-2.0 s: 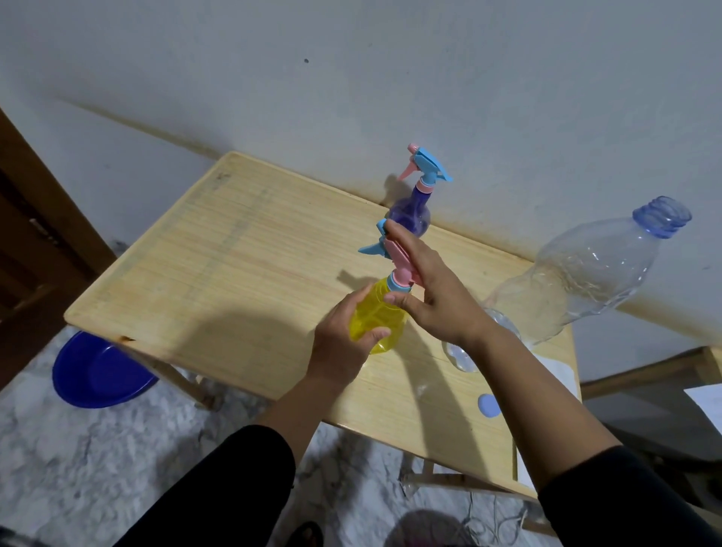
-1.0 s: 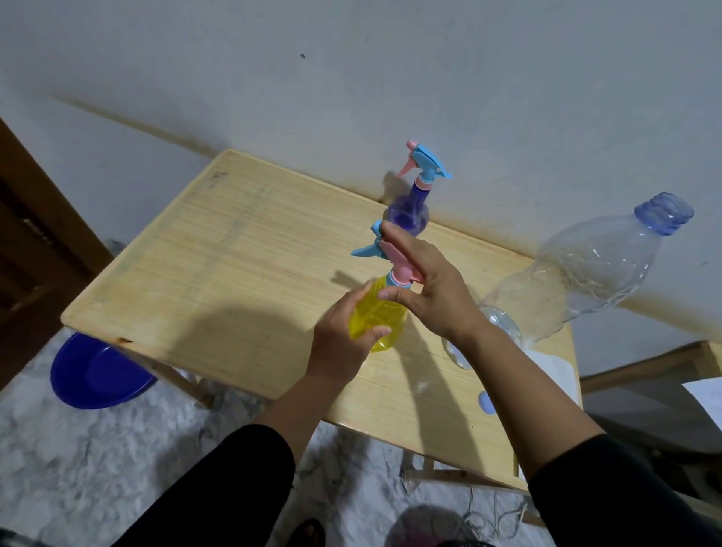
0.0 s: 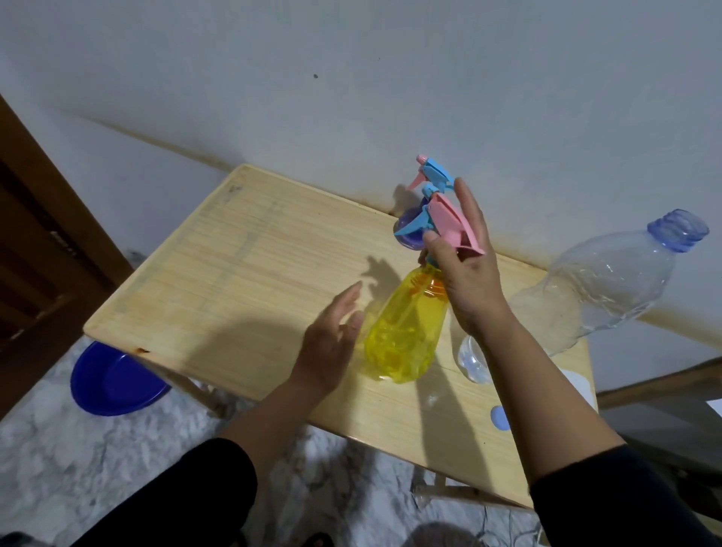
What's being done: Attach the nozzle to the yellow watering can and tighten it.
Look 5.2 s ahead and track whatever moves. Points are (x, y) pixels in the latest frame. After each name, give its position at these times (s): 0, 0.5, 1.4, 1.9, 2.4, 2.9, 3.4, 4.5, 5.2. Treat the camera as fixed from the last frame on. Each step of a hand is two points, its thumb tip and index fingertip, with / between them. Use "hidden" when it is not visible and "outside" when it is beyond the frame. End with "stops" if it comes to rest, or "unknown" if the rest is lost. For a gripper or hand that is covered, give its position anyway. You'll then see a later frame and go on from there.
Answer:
yellow spray bottle with pink nozzle: (412, 316) (398, 371) (407, 379) (379, 321) (381, 329) (364, 270) (351, 184) stops
left hand: (370, 312)/(361, 285) (286, 333)/(247, 298) (286, 333)/(248, 297) (336, 324)/(323, 299) (361, 334)/(366, 303) (349, 276)/(350, 245) (339, 189)/(335, 172) (332, 217)/(318, 195) (327, 207)/(317, 177)
right hand: (427, 233)/(456, 183) (400, 273)/(389, 260) (409, 284)/(400, 274) (389, 265)/(393, 235) (385, 334)/(410, 302) (370, 273)/(397, 252) (358, 187)/(376, 171) (363, 224)/(378, 216) (385, 220)/(402, 219)

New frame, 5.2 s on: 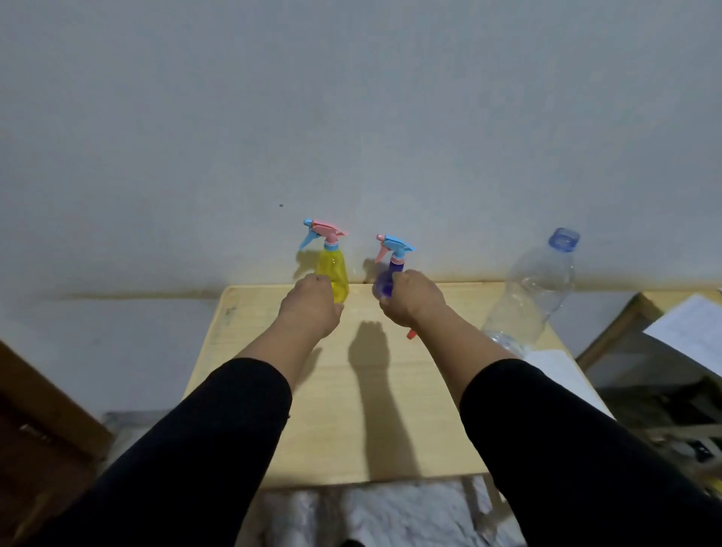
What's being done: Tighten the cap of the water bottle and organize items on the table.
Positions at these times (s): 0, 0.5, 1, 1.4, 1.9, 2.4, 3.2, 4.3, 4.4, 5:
large clear plastic water bottle: (532, 295) (532, 295) (532, 295) (532, 295) (534, 302) (552, 306) (539, 307) (538, 313) (538, 314) (518, 297)
blue bottle cap: (522, 407) (522, 407) (522, 407) (522, 407) (520, 408) (604, 233) (574, 238) (585, 240) (590, 239) (554, 227)
left hand: (341, 298)/(322, 279) (444, 330)/(424, 291) (531, 369)/(510, 321) (556, 333)/(512, 276) (543, 329)/(512, 272) (575, 290)/(532, 233) (569, 292)/(516, 244) (579, 298)/(519, 250) (576, 296)/(523, 247) (487, 323)/(483, 275)
right hand: (386, 292)/(394, 286) (496, 326)/(509, 304) (587, 377)/(599, 352) (540, 399)/(533, 362) (521, 411)/(502, 397) (595, 239)/(588, 221) (562, 246)/(547, 231) (558, 243)/(555, 232) (561, 244)/(561, 225) (509, 289)/(565, 259)

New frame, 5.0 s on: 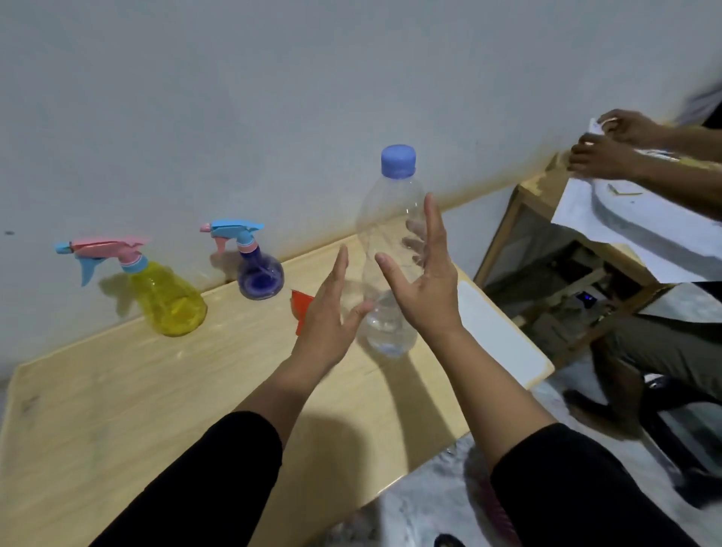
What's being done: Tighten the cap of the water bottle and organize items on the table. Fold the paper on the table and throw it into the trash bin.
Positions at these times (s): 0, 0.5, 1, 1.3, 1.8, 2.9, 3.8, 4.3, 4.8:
large clear plastic water bottle: (394, 257) (377, 238) (370, 171) (358, 164) (351, 167) stops
blue bottle cap: (397, 160) (365, 137) (361, 79) (357, 79) stops
small red funnel: (301, 309) (308, 306) (318, 252) (321, 256) (323, 260) hidden (320, 261) stops
white paper tissue sheet: (499, 335) (499, 335) (499, 335) (499, 335) (499, 335) (499, 335) (499, 335) (479, 334) (441, 295)
left hand: (370, 300)/(344, 243) (298, 294)/(315, 274) (329, 266)/(304, 244) (335, 266)/(304, 247) (334, 273)/(302, 261) (394, 176)/(380, 144) (470, 359)/(482, 341) (469, 343)/(475, 344) (403, 259)/(411, 261)
right hand: (378, 254)/(429, 196) (359, 230)/(402, 171) (356, 165)/(389, 104) (349, 157)/(378, 101) (346, 181)/(386, 122) (452, 187)/(476, 169) (478, 384)/(494, 355) (506, 369)/(498, 368) (483, 277)/(474, 276)

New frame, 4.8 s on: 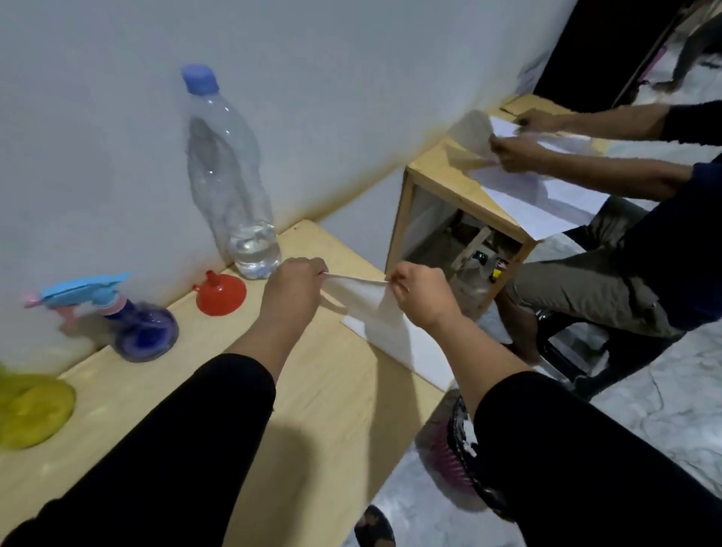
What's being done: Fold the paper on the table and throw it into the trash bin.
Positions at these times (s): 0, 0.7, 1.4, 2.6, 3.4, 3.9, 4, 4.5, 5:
white paper tissue sheet: (361, 302) (268, 327) (242, 341) (136, 481) (249, 432) outside outside (311, 462) (355, 416)
left hand: (314, 276)/(323, 276) (270, 337)/(252, 326) (226, 352)/(200, 332) (120, 524)/(72, 507) (256, 499)/(240, 486) outside outside (328, 520)/(309, 501) (405, 463)/(366, 448)
right hand: (397, 279)/(389, 278) (291, 323)/(285, 302) (245, 342)/(236, 314) (138, 508)/(126, 463) (266, 467)/(255, 422) outside outside (338, 496)/(318, 454) (408, 438)/(387, 414)

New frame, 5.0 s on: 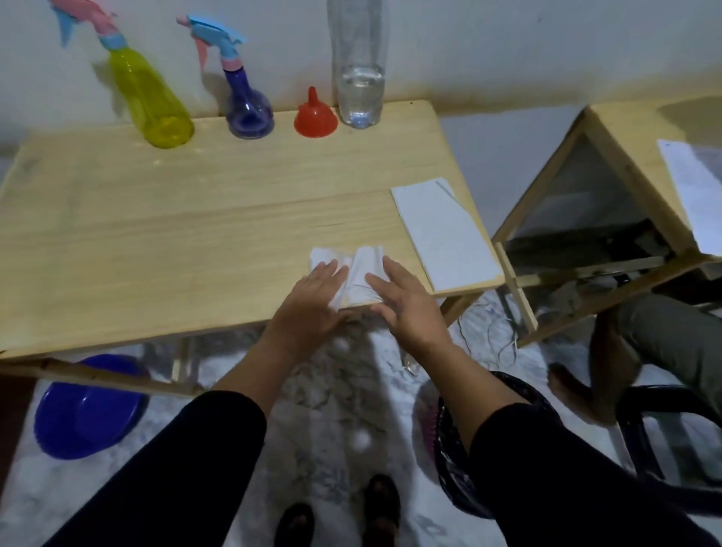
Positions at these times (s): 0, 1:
white paper tissue sheet: (352, 274) (592, 433)
left hand: (355, 313)/(339, 291) (584, 424)/(576, 417)
right hand: (374, 304)/(370, 274) (618, 449)/(617, 445)

